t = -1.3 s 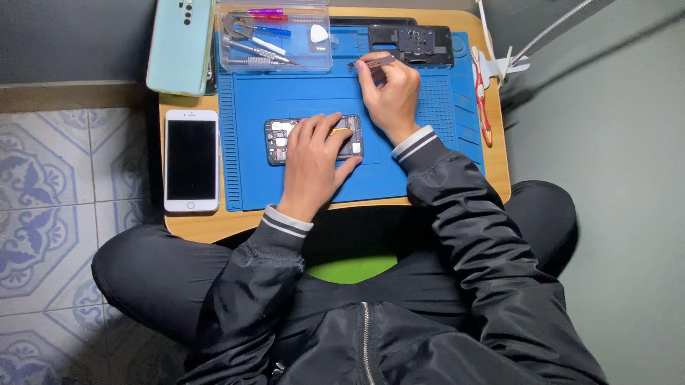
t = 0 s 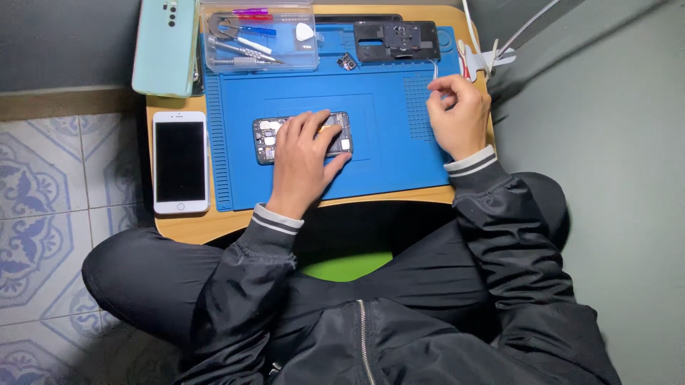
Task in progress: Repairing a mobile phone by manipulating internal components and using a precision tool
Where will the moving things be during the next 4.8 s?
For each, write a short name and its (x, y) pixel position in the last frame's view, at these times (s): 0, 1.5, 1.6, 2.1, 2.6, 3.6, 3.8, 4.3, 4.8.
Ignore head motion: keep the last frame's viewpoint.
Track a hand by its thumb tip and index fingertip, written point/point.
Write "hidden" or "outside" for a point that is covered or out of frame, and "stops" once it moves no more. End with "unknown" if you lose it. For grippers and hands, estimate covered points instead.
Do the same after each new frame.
metal tweezers: (436, 81) (431, 96) stops
small blue screwdriver: (255, 30) (255, 30) (255, 30) (309, 29) (376, 106) (358, 113) (357, 116) (351, 120) (350, 117)
left hand: (348, 154)/(337, 129) (338, 155)/(338, 143) (340, 154)/(336, 144) (335, 156)/(333, 127) (338, 158)/(339, 128) (345, 156)/(339, 123) (344, 155)/(339, 123) (344, 155)/(339, 122) (345, 135)/(348, 125)
right hand: (437, 91)/(432, 87) (264, 33)/(268, 21) (273, 30)/(278, 36) (314, 34)/(317, 27) (376, 102)/(379, 94) (357, 119)/(364, 105) (356, 120)/(362, 106) (347, 124)/(352, 114) (344, 117)/(349, 121)

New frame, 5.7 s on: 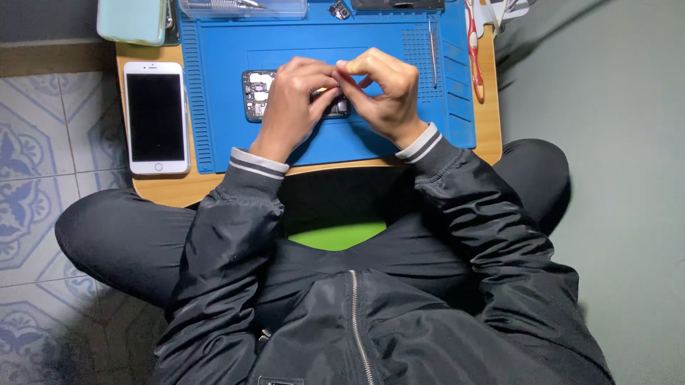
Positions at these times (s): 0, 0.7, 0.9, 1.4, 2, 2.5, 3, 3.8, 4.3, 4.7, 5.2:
right hand: (336, 72)/(342, 77) (336, 71)/(343, 71) (336, 72)/(344, 70) (336, 73)/(344, 73) (339, 71)/(342, 68) (336, 72)/(336, 71) (339, 70)/(335, 66) (345, 69)/(337, 65) (338, 69)/(336, 64) stops

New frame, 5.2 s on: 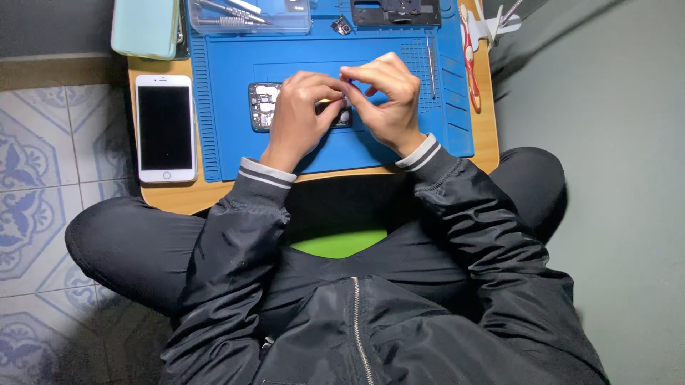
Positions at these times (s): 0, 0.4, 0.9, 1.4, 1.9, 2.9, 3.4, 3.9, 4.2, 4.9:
small blue screwdriver: (346, 84) (347, 84) (347, 83) (347, 83) (346, 83) (344, 86) (344, 82) (346, 78) (354, 72) (362, 67)
right hand: (343, 80)/(341, 72) (339, 82)/(338, 73) (343, 79)/(341, 72) (337, 81)/(338, 71) (344, 81)/(338, 71) (345, 77)/(340, 73) (341, 79)/(337, 67) (344, 83)/(342, 62) (352, 75)/(353, 51) (357, 70)/(363, 45)

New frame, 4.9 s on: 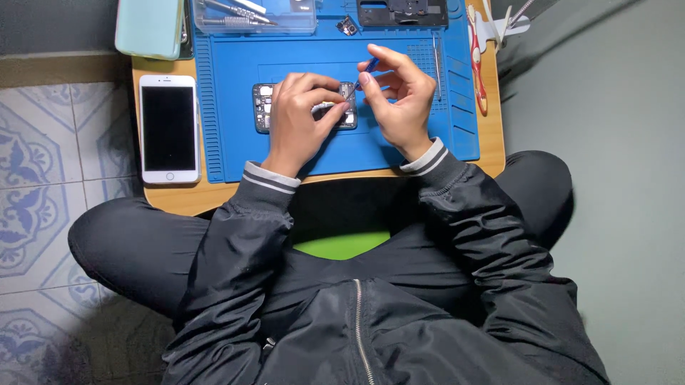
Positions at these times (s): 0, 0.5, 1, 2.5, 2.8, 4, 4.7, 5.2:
metal tweezers: (438, 67) (438, 67) hidden (442, 44) (441, 57) (427, 47) (419, 76) (403, 89)
small blue screwdriver: (368, 70) (368, 70) (388, 49) outside stops
left hand: (347, 102)/(342, 105) (347, 103)/(345, 105) (341, 99)/(341, 107) (347, 103)/(344, 106) (347, 100)/(343, 105) (346, 103)/(351, 103) (356, 108)/(359, 110) (356, 112)/(356, 116)
right hand: (363, 73)/(369, 47) (362, 74)/(368, 49) (392, 43)/(407, 47) (419, 26)/(419, 34) (432, 54)/(441, 49) (425, 44)/(427, 39) (399, 79)/(397, 81) (376, 95)/(378, 93)

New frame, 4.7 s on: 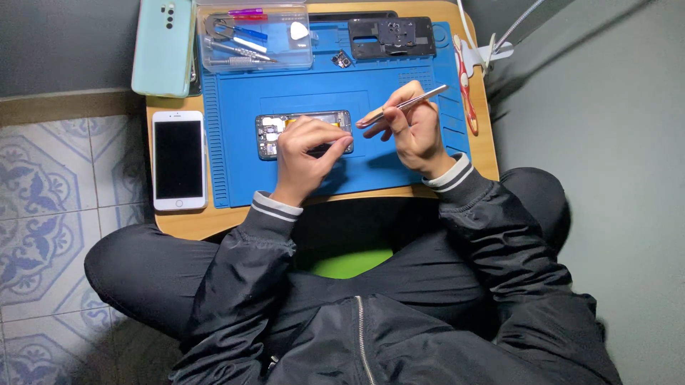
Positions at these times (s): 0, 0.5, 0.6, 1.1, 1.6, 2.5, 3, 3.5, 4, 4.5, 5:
metal tweezers: (405, 106) (391, 118) (391, 118) (390, 118) (389, 126) (388, 91) (354, 51) (349, 50) (349, 49) (352, 48) (357, 46)
tiny silver metal bracket: hidden hidden hidden hidden (354, 137) (348, 95) hidden hidden hidden hidden hidden
left hand: (349, 136)/(352, 138) (349, 140)/(350, 144) (348, 141)/(349, 143) (350, 138)/(349, 140) (352, 141)/(351, 138) (344, 134)/(338, 115) stops
right hand: (385, 111)/(385, 111) (366, 125)/(369, 123) (369, 124)/(371, 123) (366, 121)/(369, 125) (365, 129)/(370, 128) (369, 90)/(364, 91) (335, 47)/(335, 54) (331, 46)/(332, 55) (331, 47)/(333, 58) (333, 47)/(335, 59) (336, 44)/(337, 54)

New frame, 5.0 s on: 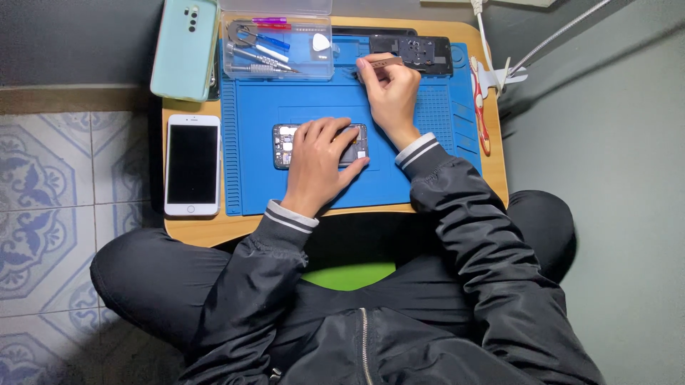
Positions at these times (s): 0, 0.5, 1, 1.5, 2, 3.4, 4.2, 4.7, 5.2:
metal tweezers: (381, 63) (431, 79) (452, 105) (451, 106) (448, 100) (447, 111) stops
small blue screwdriver: (269, 41) (269, 41) (269, 41) (269, 41) (269, 41) (381, 83) (379, 106) (372, 108) (370, 110)
left hand: (365, 157)/(358, 131) (366, 158)/(357, 129) (364, 158)/(353, 131) (366, 159)/(360, 133) (364, 161)/(361, 146) (362, 163)/(359, 146) stops
right hand: (361, 60)/(360, 69) (414, 93)/(422, 70) (448, 114)/(451, 92) (447, 106)/(450, 94) (446, 103)/(448, 93) (376, 84)/(375, 78) (372, 111)/(383, 94) (366, 114)/(376, 98) (365, 115)/(373, 98)

